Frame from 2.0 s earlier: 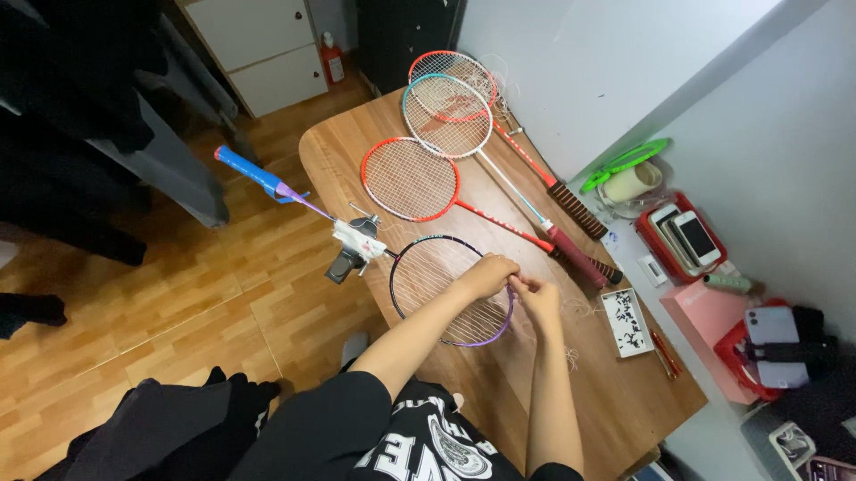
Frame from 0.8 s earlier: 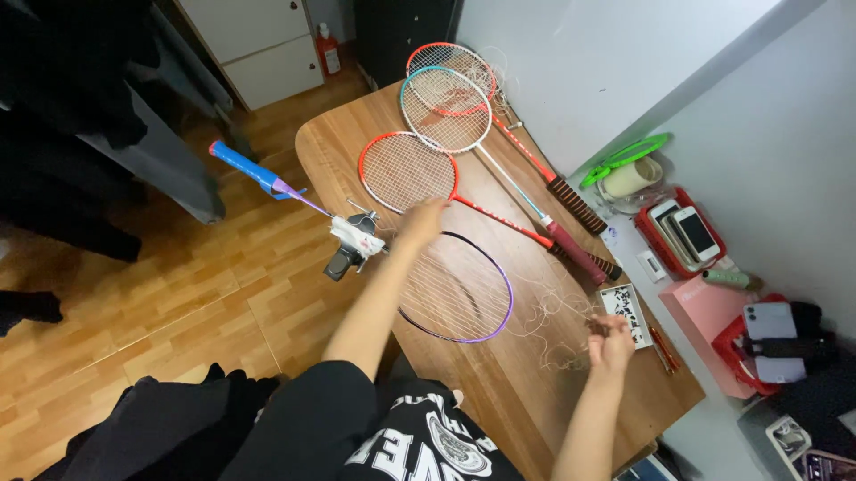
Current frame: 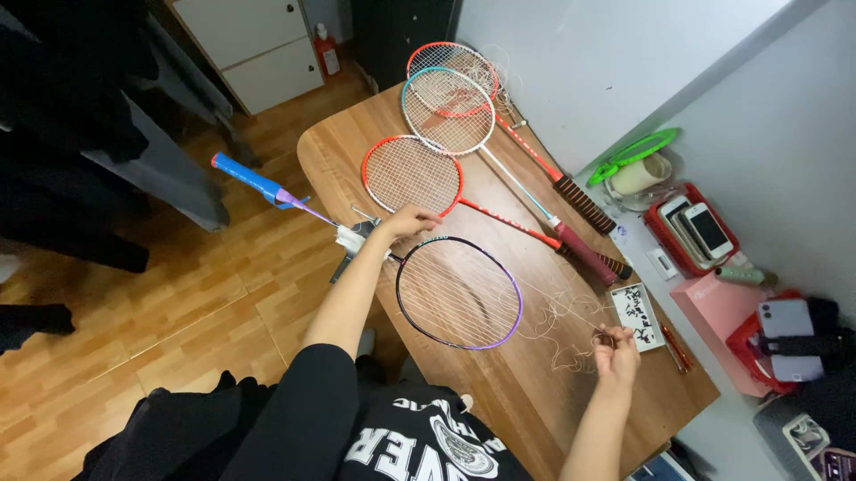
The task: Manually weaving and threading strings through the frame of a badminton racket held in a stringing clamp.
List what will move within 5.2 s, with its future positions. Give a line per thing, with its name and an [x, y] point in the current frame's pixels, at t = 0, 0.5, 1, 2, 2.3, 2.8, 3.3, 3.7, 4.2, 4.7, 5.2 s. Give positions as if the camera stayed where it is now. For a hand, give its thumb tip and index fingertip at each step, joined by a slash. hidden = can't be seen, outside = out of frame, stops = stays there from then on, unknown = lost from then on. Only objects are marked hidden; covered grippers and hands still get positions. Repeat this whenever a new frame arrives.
white racket string: [562, 329] [562, 328] [567, 325] [584, 316] [575, 326] [612, 362] [601, 340] [560, 335] [575, 334] [585, 331] [566, 325]
left hand: [436, 227]/[440, 224] [399, 205]/[406, 210] [452, 226]/[453, 222] [553, 308]/[553, 302] [535, 289]/[537, 287] [521, 278]/[524, 281] [528, 283]/[524, 279] [527, 283]/[522, 279] [525, 281]/[523, 285] [518, 277]/[517, 269] [431, 232]/[429, 231]
right hand: [627, 328]/[628, 332] [624, 328]/[627, 333] [666, 351]/[671, 358] [566, 304]/[554, 317] [637, 343]/[651, 338] [670, 395]/[668, 401] [534, 291]/[546, 284] [565, 308]/[571, 304] [631, 326]/[635, 327] [532, 275]/[521, 278] [603, 296]/[600, 298]

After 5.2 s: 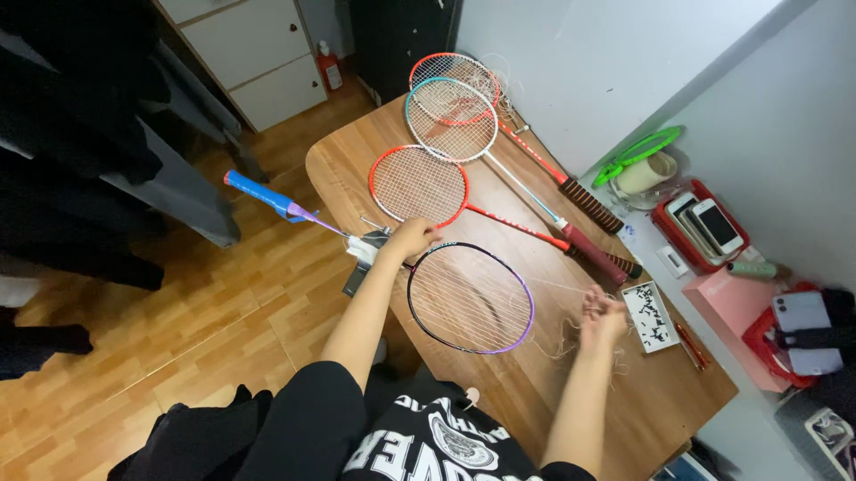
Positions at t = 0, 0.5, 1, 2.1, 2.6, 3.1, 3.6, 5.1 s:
white racket string: [578, 329] [597, 339] [584, 322] [588, 321] [604, 335] [620, 355] [608, 346] [593, 336]
left hand: [440, 240]/[437, 239] [528, 286]/[534, 280] [549, 290]/[555, 293] [537, 276]/[535, 276] [535, 272]/[535, 272] [583, 324]/[585, 316] [514, 418]/[510, 416] [446, 240]/[446, 245]
right hand: [614, 298]/[611, 301] [778, 465]/[780, 455] [614, 322]/[626, 307] unknown

